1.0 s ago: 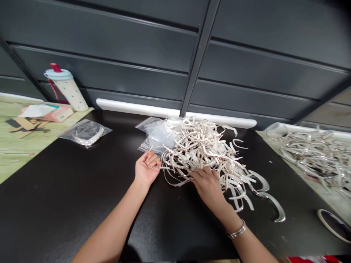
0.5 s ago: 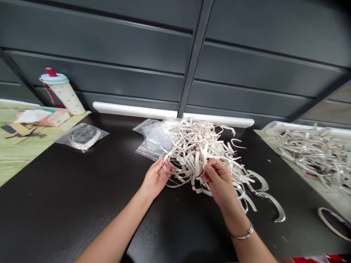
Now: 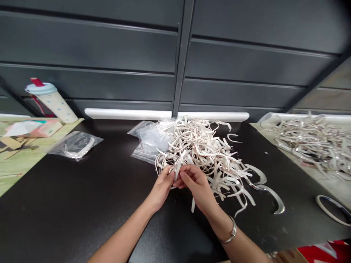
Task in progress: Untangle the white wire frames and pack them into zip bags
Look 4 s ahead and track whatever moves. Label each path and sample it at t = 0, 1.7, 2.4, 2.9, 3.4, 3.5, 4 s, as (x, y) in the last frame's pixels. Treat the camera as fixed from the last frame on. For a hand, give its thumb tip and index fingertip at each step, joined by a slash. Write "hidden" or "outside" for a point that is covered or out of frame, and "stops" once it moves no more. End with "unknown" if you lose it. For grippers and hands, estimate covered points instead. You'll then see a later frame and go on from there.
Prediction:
bunch of white wire frames: (166, 167) (155, 165) (142, 156) (145, 158) (157, 163) (157, 162) (148, 158)
curved white wire frame: hidden hidden (174, 168) (197, 144) (159, 165) (159, 165) hidden
left hand: (175, 172)/(179, 171) (152, 160)/(156, 160) (138, 157)/(140, 156) (140, 157)/(144, 156) (154, 158)/(162, 159) (158, 160)/(162, 159) (143, 157)/(144, 157)

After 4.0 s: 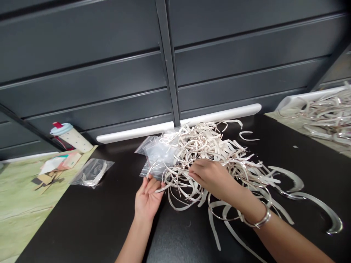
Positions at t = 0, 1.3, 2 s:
curved white wire frame: (186, 172) (224, 142) (186, 168)
right hand: (189, 174)/(193, 180) (234, 138)/(230, 138) (204, 162)/(190, 161)

